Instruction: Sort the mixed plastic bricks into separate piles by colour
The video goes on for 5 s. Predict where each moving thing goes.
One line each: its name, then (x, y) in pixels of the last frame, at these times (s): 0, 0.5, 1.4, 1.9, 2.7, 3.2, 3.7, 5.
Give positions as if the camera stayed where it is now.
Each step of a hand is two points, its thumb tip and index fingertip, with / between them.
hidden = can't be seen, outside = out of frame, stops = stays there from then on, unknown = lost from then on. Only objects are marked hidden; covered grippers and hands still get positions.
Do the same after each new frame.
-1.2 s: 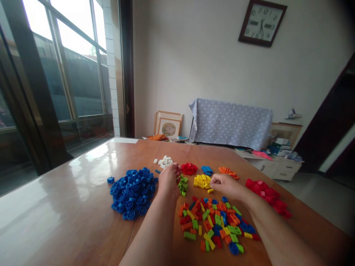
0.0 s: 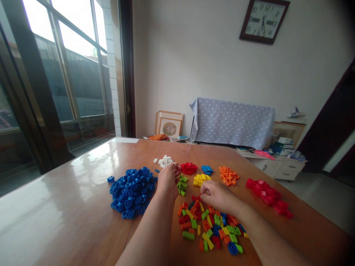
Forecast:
small red brick: (194, 198) (194, 198) (194, 198) (194, 198) (194, 198) (194, 198) (194, 199) (189, 182)
small red brick: (200, 199) (200, 199) (188, 167) hidden hidden hidden hidden hidden
right hand: (205, 197)/(204, 196) (205, 202)/(203, 200) (190, 166)/(193, 170) (189, 165)/(191, 168) (191, 169)/(190, 168) (198, 170)/(197, 172) (197, 195)/(201, 198) (191, 185)/(191, 184)

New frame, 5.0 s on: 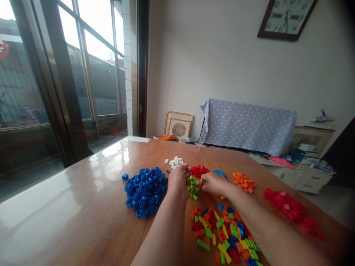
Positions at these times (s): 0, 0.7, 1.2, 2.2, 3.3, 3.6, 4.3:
right hand: (204, 189)/(203, 188) (201, 172)/(200, 170) (209, 178)/(207, 178) (216, 187)/(215, 186) (218, 205)/(214, 204) (221, 216)/(216, 215) (209, 174)/(212, 176)

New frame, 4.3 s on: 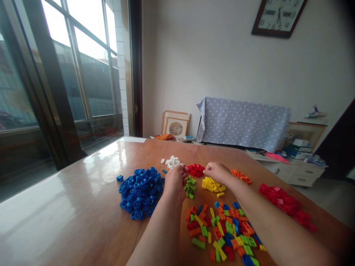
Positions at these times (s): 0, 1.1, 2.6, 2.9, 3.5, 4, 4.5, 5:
red brick: hidden hidden hidden (202, 216) (202, 216) (197, 219) (195, 218) (196, 173)
right hand: (205, 172)/(208, 174) (215, 217)/(212, 214) (199, 169)/(199, 169) (208, 188)/(206, 188) (208, 216)/(202, 216) (202, 228)/(199, 226) (203, 221)/(201, 222) (198, 174)/(199, 175)

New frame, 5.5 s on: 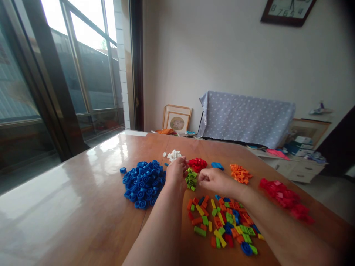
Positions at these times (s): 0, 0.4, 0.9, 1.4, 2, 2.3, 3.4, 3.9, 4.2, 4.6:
long red brick: (191, 216) (190, 211) (199, 168) hidden hidden hidden hidden hidden hidden hidden
left hand: (186, 157)/(185, 158) (186, 157)/(184, 158) (185, 157)/(184, 157) (185, 157)/(185, 158) (187, 157)/(186, 158) (194, 159)/(192, 159) (219, 197)/(224, 196) (231, 219)/(231, 210) (232, 222)/(230, 211) (233, 223)/(232, 214)
right hand: (203, 184)/(201, 185) (191, 218)/(194, 217) (199, 167)/(202, 169) (203, 173)/(203, 175) (213, 191)/(212, 192) (239, 186)/(240, 190) (247, 201)/(245, 200) (239, 196)/(239, 197) (238, 193)/(237, 196) (236, 193)/(236, 196)

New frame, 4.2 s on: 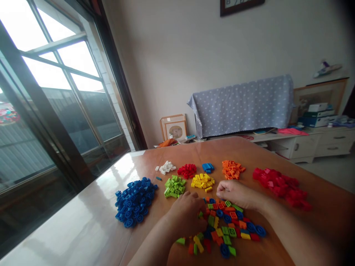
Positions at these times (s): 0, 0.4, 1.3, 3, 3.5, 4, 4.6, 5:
left hand: (206, 227)/(206, 216) (207, 228)/(208, 219) (193, 186)/(194, 184) (182, 173)/(183, 171) (184, 181)/(182, 176) (187, 186)/(184, 179) (186, 186)/(185, 182) (187, 184)/(184, 184)
right hand: (219, 195)/(221, 196) (217, 195)/(220, 197) (217, 189)/(219, 193) (224, 188)/(226, 190) stops

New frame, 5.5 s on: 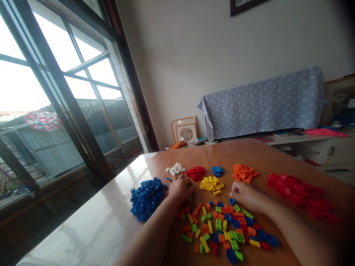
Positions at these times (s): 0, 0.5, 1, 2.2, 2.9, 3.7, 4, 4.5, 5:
narrow dark blue brick: (192, 209) (192, 209) (192, 209) (192, 209) (198, 200) (194, 190) hidden hidden hidden
left hand: (192, 187)/(192, 187) (194, 185)/(193, 185) (184, 171)/(187, 177) (192, 201)/(194, 204) (196, 202)/(198, 201) (196, 190)/(197, 186) (186, 190)/(189, 187) (163, 217)/(167, 215) (175, 217)/(182, 210)

